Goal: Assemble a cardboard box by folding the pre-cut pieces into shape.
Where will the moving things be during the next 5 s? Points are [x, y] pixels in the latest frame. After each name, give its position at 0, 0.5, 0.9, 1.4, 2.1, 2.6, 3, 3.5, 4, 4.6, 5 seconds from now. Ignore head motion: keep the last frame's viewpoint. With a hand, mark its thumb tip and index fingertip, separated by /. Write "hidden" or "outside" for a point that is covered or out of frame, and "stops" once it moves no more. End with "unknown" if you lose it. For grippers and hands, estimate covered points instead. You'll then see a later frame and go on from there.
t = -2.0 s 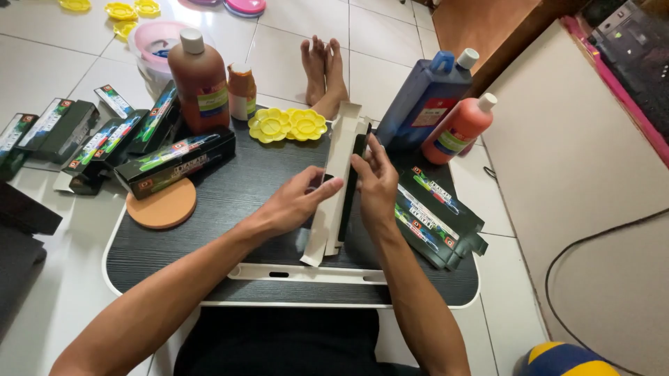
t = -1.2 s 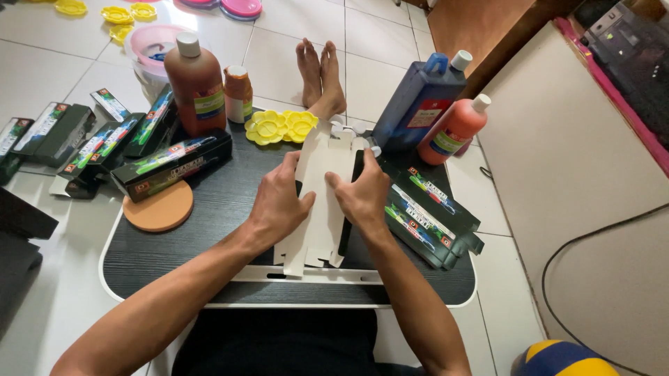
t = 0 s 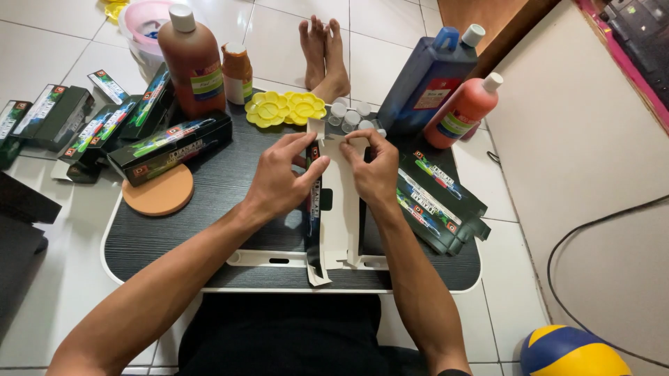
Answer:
dark green printed cardboard box: [337, 204] [332, 204] [336, 209] [331, 215] [340, 215] [345, 215] [337, 188] [326, 158] [324, 148] [320, 139] [323, 144]
left hand: [326, 159]/[315, 133] [326, 157]/[314, 131] [331, 162]/[322, 137] [322, 152]/[326, 138] [330, 155]/[334, 150] [328, 161]/[328, 152] [313, 135]/[310, 123] [296, 115]/[288, 102] [304, 125]/[294, 109] [310, 130]/[298, 113] [319, 142]/[308, 120]
right hand: [342, 146]/[343, 138] [342, 143]/[345, 137] [343, 144]/[342, 138] [341, 150]/[334, 145] [353, 141]/[351, 139] [346, 142]/[347, 128] [321, 178]/[332, 135] [332, 159]/[355, 138] [324, 163]/[342, 148] [302, 126]/[311, 107] [311, 123]/[315, 119]

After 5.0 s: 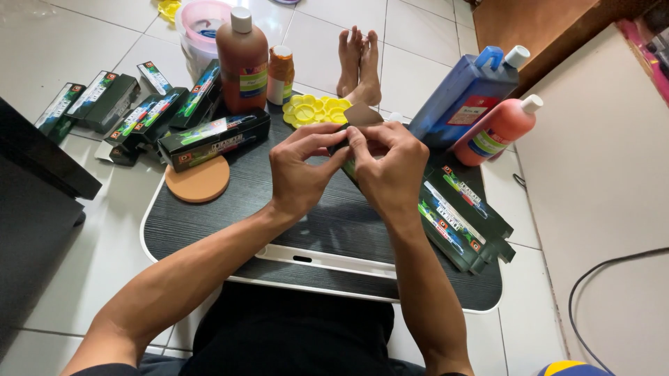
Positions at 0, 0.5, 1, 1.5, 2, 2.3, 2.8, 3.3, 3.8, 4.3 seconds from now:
dark green printed cardboard box: [358, 151] [362, 156] [357, 152] [362, 156] [363, 149] [360, 156] [362, 141] [375, 127] [372, 119] [383, 154]
left hand: [354, 149]/[346, 127] [363, 155]/[351, 136] [358, 149]/[346, 133] [357, 154]/[343, 131] [353, 152]/[338, 129] [351, 147]/[338, 126] [357, 157]/[347, 139] [359, 156]/[341, 132] [350, 154]/[347, 132] [378, 196]/[365, 177]
right hand: [349, 130]/[353, 127] [351, 133]/[355, 135] [349, 134]/[353, 133] [355, 132]/[360, 135] [354, 131]/[349, 135] [359, 145]/[350, 136] [351, 139]/[348, 149] [351, 138]/[348, 151] [343, 144]/[341, 147] [397, 135]/[416, 125]

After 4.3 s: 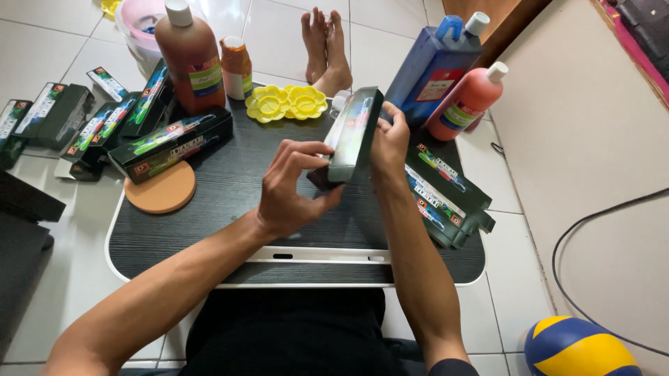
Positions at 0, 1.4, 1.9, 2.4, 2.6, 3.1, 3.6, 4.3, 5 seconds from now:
dark green printed cardboard box: [350, 138] [328, 189] [331, 190] [334, 192] [337, 191] [334, 195] [343, 197] [343, 193] [336, 171]
left hand: [346, 182]/[329, 164] [316, 142]/[311, 119] [315, 139]/[315, 122] [313, 138]/[315, 124] [310, 137]/[316, 128] [308, 137]/[288, 108] [315, 143]/[315, 128] [316, 145]/[316, 139] [305, 148]/[299, 122]
right hand: [364, 116]/[384, 103] [319, 137]/[325, 125] [321, 136]/[327, 119] [321, 141]/[321, 125] [319, 144]/[323, 122] [317, 150]/[316, 141] [328, 141]/[327, 145] [342, 142]/[346, 134] [368, 135]/[358, 116]

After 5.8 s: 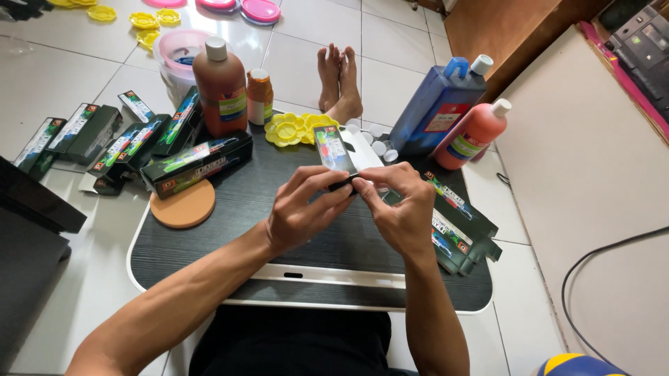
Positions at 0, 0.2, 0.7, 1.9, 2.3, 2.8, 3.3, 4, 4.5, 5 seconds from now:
dark green printed cardboard box: [343, 159] [336, 159] [341, 151] [346, 133] [335, 168] [337, 180] [338, 174] stops
left hand: [350, 191]/[353, 191] [350, 193]/[351, 192] [349, 191]/[356, 190] [367, 214]/[367, 185] [306, 142]/[284, 120] [298, 170]/[294, 148] [297, 168]/[295, 154] [288, 166]/[294, 156] stops
right hand: [355, 181]/[357, 172] [354, 182]/[354, 176] [352, 186]/[354, 181] [366, 165]/[382, 145] [362, 189]/[366, 161] [373, 194]/[372, 163] [379, 187]/[382, 168] stops

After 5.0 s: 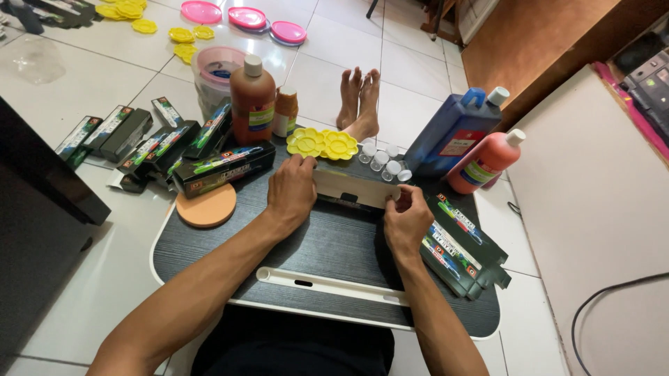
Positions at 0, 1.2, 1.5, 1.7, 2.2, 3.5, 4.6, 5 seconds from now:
dark green printed cardboard box: [351, 189] [353, 192] [351, 188] [349, 188] [350, 190] [346, 193] [343, 198] [324, 155]
left hand: [306, 177]/[313, 167] [315, 175]/[317, 155] [309, 171]/[316, 158] [312, 177]/[317, 161] [331, 181]/[319, 166] [318, 182]/[324, 175] [313, 196]/[319, 178] [307, 169]/[304, 147]
right hand: [390, 200]/[398, 187] [390, 196]/[395, 187] [393, 193]/[396, 182] [390, 194]/[393, 185] [379, 194]/[391, 179] [377, 198]/[377, 184] [378, 206]/[378, 194] [406, 184]/[404, 178]

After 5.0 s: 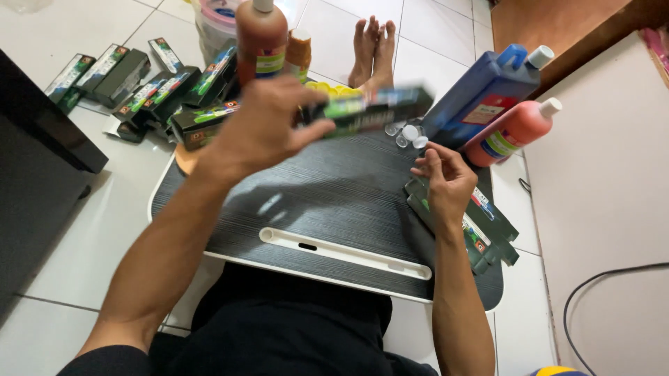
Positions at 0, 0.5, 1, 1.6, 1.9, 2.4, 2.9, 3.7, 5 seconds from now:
dark green printed cardboard box: [361, 111] [138, 85] hidden hidden hidden hidden [64, 101] stops
flat pre-cut cardboard box blank: [465, 219] [465, 219] [465, 219] [457, 225] [457, 222] [456, 220] [457, 212] [459, 213] [648, 144]
left hand: [326, 130]/[325, 105] [118, 96]/[111, 106] unknown
right hand: [429, 154]/[427, 147] [396, 180]/[393, 179] [404, 200]/[410, 186] [424, 244]/[439, 222] [432, 232]/[437, 235] [428, 233]/[438, 239] [452, 229]/[454, 231] [437, 227]/[439, 223] [645, 222]/[653, 243]

